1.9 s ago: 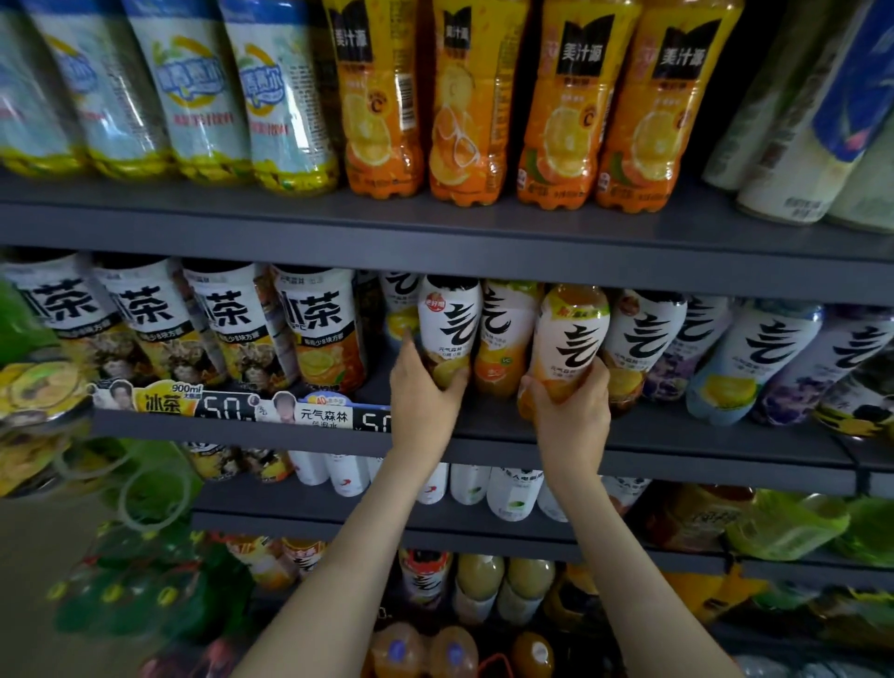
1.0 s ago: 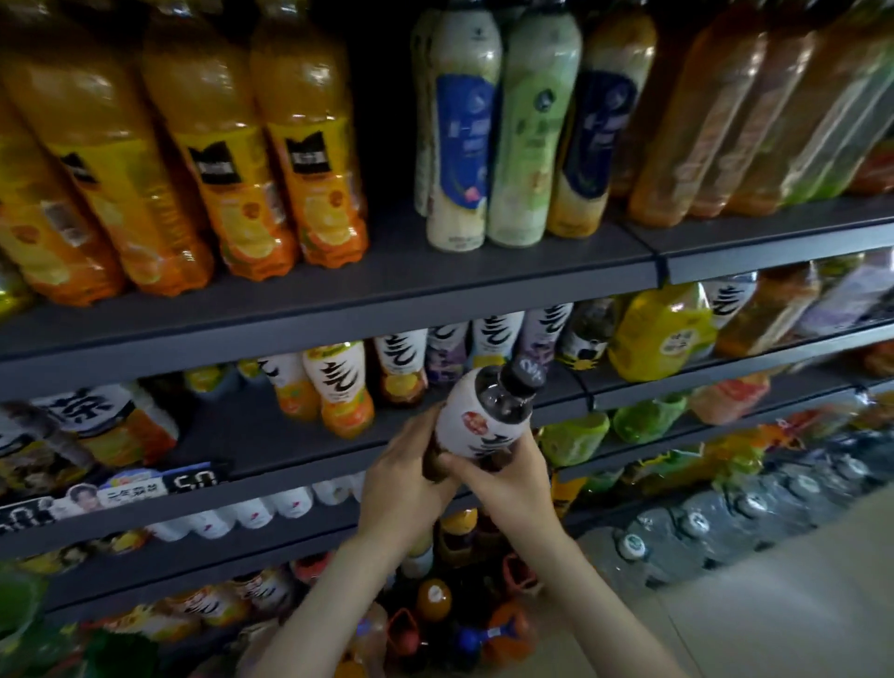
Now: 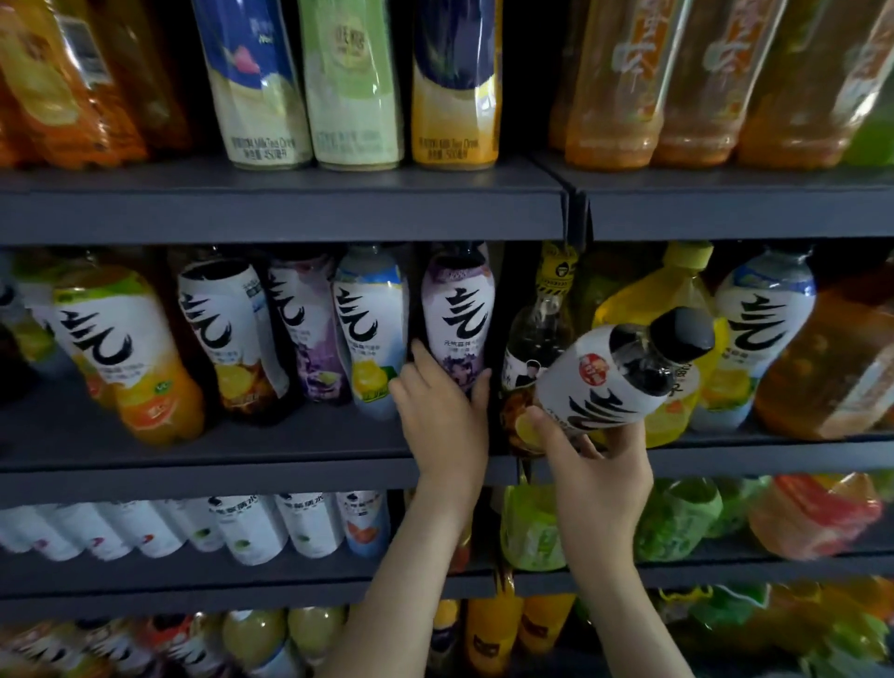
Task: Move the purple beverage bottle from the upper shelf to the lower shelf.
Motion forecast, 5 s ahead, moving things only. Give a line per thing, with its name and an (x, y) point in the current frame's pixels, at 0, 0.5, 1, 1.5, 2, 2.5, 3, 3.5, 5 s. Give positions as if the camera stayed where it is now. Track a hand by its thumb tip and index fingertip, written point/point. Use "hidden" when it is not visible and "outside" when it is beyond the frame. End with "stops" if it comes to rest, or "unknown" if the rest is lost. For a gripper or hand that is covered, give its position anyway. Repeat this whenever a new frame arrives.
dark soda bottle with white label: (608, 380) (517, 358) (468, 334) (460, 341) stops
purple grape soda bottle: (458, 319) (356, 400) (251, 421) outside (25, 413) (278, 398) (380, 404) (307, 383) (228, 344)
dark soda bottle with white label: (233, 335) (233, 335) (233, 335) (233, 335) (233, 335) (233, 335) (251, 324) outside (514, 402)
left hand: (485, 376)/(417, 350) (416, 458)/(373, 439) (315, 511)/(277, 456) outside outside/(22, 412) (183, 410)/(158, 362) (283, 372)/(215, 336) (89, 455)/(33, 426) (363, 389)/(306, 335)
right hand: (535, 416)/(584, 377) (480, 394)/(528, 355) (421, 399)/(477, 360) outside outside/(38, 409) (222, 435)/(285, 399) (327, 431)/(384, 393) (265, 409)/(321, 375) (443, 444)/(505, 398)

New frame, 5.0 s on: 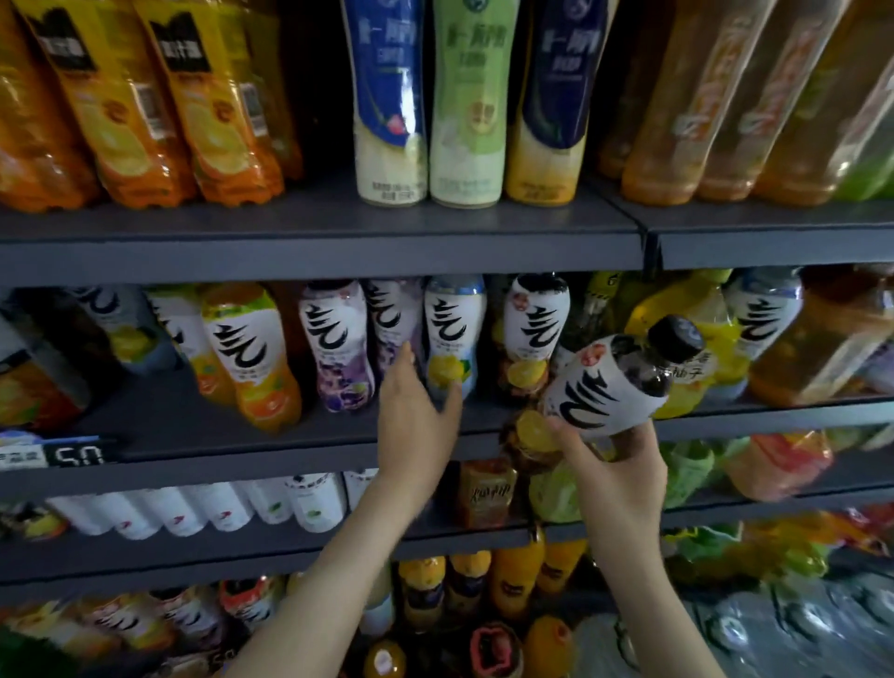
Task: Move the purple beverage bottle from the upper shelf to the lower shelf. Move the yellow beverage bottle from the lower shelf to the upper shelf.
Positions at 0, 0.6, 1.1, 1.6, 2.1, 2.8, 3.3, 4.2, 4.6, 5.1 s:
dark soda bottle with white label: (603, 390) (567, 388) (468, 335) (463, 346) stops
light blue lemon soda bottle: (453, 333) (408, 381) (338, 388) (161, 431) (101, 363) (85, 350) (93, 367) stops
light blue lemon soda bottle: (754, 324) (754, 324) (754, 324) (754, 324) (754, 324) (754, 324) (754, 324) (754, 324) (756, 331) (860, 380)
left hand: (457, 380)/(402, 336) (440, 420)/(397, 400) (377, 446)/(339, 411) (220, 479)/(177, 455) (124, 407)/(83, 374) (121, 366)/(64, 344) (134, 395)/(43, 363) (714, 427)/(674, 383) (675, 401)/(649, 380) (689, 451)/(652, 426)
right hand: (548, 422)/(587, 386) (514, 410)/(568, 373) (450, 358)/(486, 329) (318, 433)/(366, 386) (188, 409)/(253, 373) (236, 402)/(285, 381) (256, 398)/(303, 364) (814, 422)/(832, 395) (721, 360)/(749, 344) (798, 409)/(841, 388)

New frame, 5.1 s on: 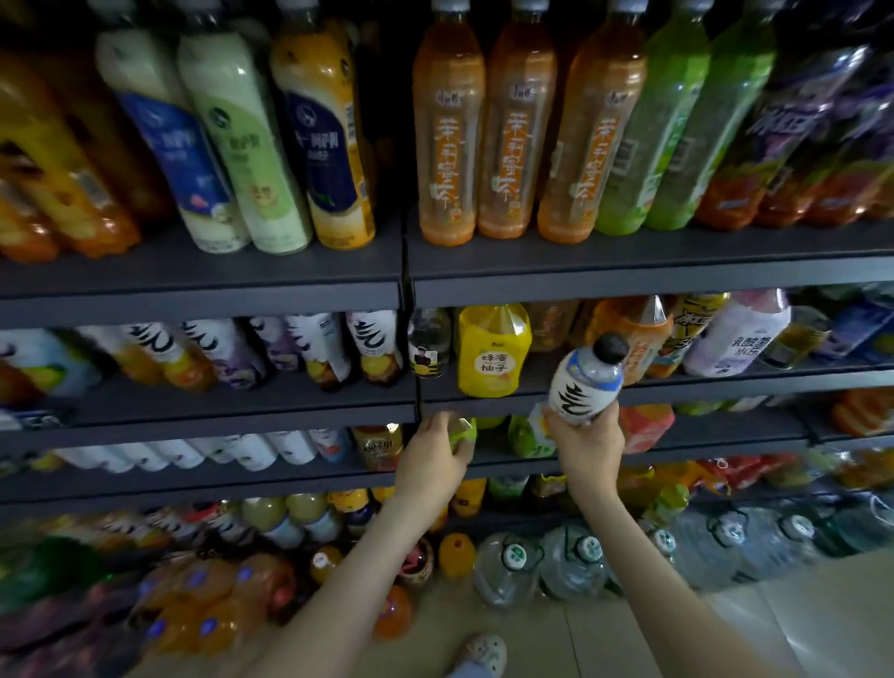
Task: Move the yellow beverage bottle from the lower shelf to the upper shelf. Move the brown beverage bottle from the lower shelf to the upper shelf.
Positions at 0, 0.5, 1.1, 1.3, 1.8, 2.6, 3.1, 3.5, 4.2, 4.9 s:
light blue lemon soda bottle: (49, 361) (49, 361) (49, 361) (49, 361) (49, 361) (23, 337) (5, 352) (10, 366) (10, 366) hidden
light blue lemon soda bottle: (583, 387) (375, 432) (68, 404) (51, 382) (66, 367) (72, 345) (73, 350) (70, 359) (70, 359) hidden
left hand: (465, 432)/(453, 411) (298, 495)/(290, 465) outside outside (26, 394)/outside (64, 373)/outside (54, 384)/outside (98, 422)/(86, 373) (350, 467)/(370, 423) (626, 396)/(621, 364)
right hand: (546, 404)/(584, 389) (344, 470)/(382, 432) (44, 439)/(91, 398) (34, 408)/(68, 379) (57, 398)/(102, 351) (94, 394)/(79, 346) (92, 393)/(81, 338) (121, 425)/(138, 390) (373, 469)/(376, 436) (662, 414)/(671, 383)

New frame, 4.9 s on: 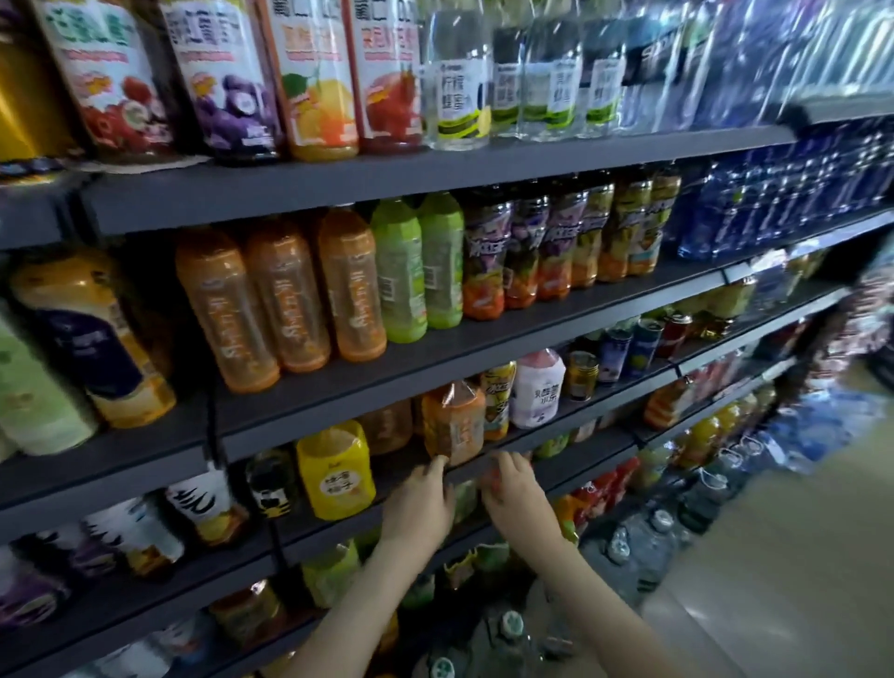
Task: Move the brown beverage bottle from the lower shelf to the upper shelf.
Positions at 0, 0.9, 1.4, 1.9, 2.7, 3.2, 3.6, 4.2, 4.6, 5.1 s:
iced tea bottle with yellow label and white cap: (496, 398) (496, 398) (502, 395) (587, 364) (728, 222) (683, 217) (683, 209) (689, 212) stops
left hand: (452, 476)/(444, 447) (479, 426)/(442, 397) (493, 437)/(455, 407) (599, 398)/(573, 353) (677, 250)/(688, 205) (650, 265)/(661, 207) (665, 274)/(677, 220) (794, 307)/(793, 271) (847, 304)/(820, 285) (804, 299)/(785, 281)
right hand: (485, 481)/(486, 451) (489, 390)/(518, 353) (493, 398)/(515, 363) (593, 384)/(615, 329) (728, 227)/(730, 214) (681, 233)/(694, 202) (685, 243)/(698, 207) (806, 281)/(798, 268) (875, 304)/(870, 297) (808, 294)/(806, 288)

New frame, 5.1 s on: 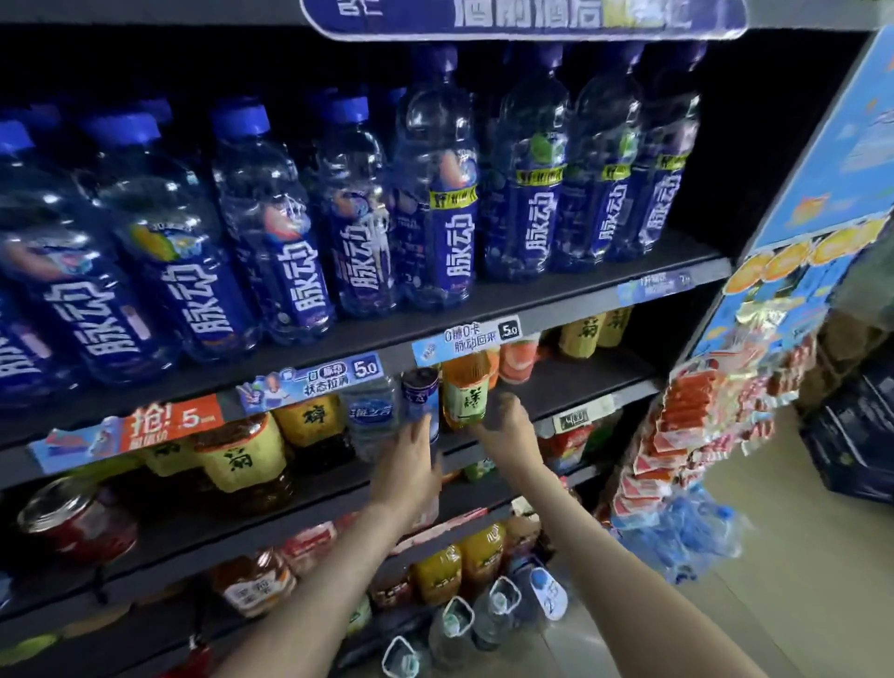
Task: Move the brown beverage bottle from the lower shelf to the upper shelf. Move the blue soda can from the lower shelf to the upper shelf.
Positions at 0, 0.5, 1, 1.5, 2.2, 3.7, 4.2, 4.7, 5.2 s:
slim blue drink can: (420, 403) (420, 403) (451, 431) (424, 471) hidden hidden hidden hidden hidden
left hand: (440, 446)/(426, 402) (413, 468)/(400, 431) (443, 439)/(415, 410) (438, 500)/(393, 460) unknown
right hand: (472, 428)/(489, 409) (428, 423)/(433, 371) (444, 435)/(456, 417) (418, 509)/(415, 457) unknown

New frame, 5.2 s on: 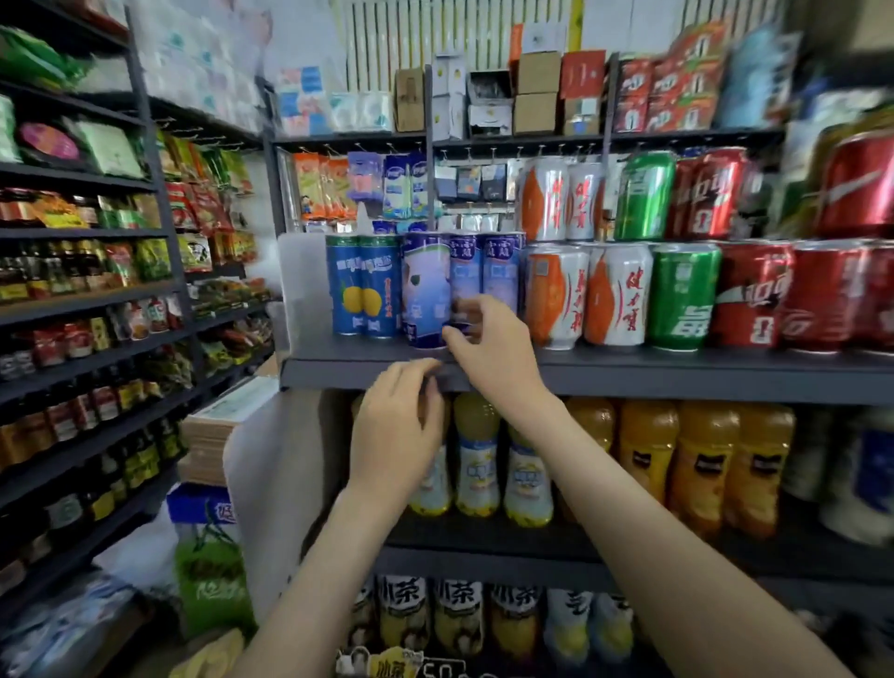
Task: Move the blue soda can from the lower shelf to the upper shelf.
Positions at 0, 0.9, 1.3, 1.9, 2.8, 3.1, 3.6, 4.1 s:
left hand: (432, 381)/(435, 364) outside outside outside outside outside outside outside
right hand: (443, 330)/(457, 311) outside outside outside outside outside outside outside

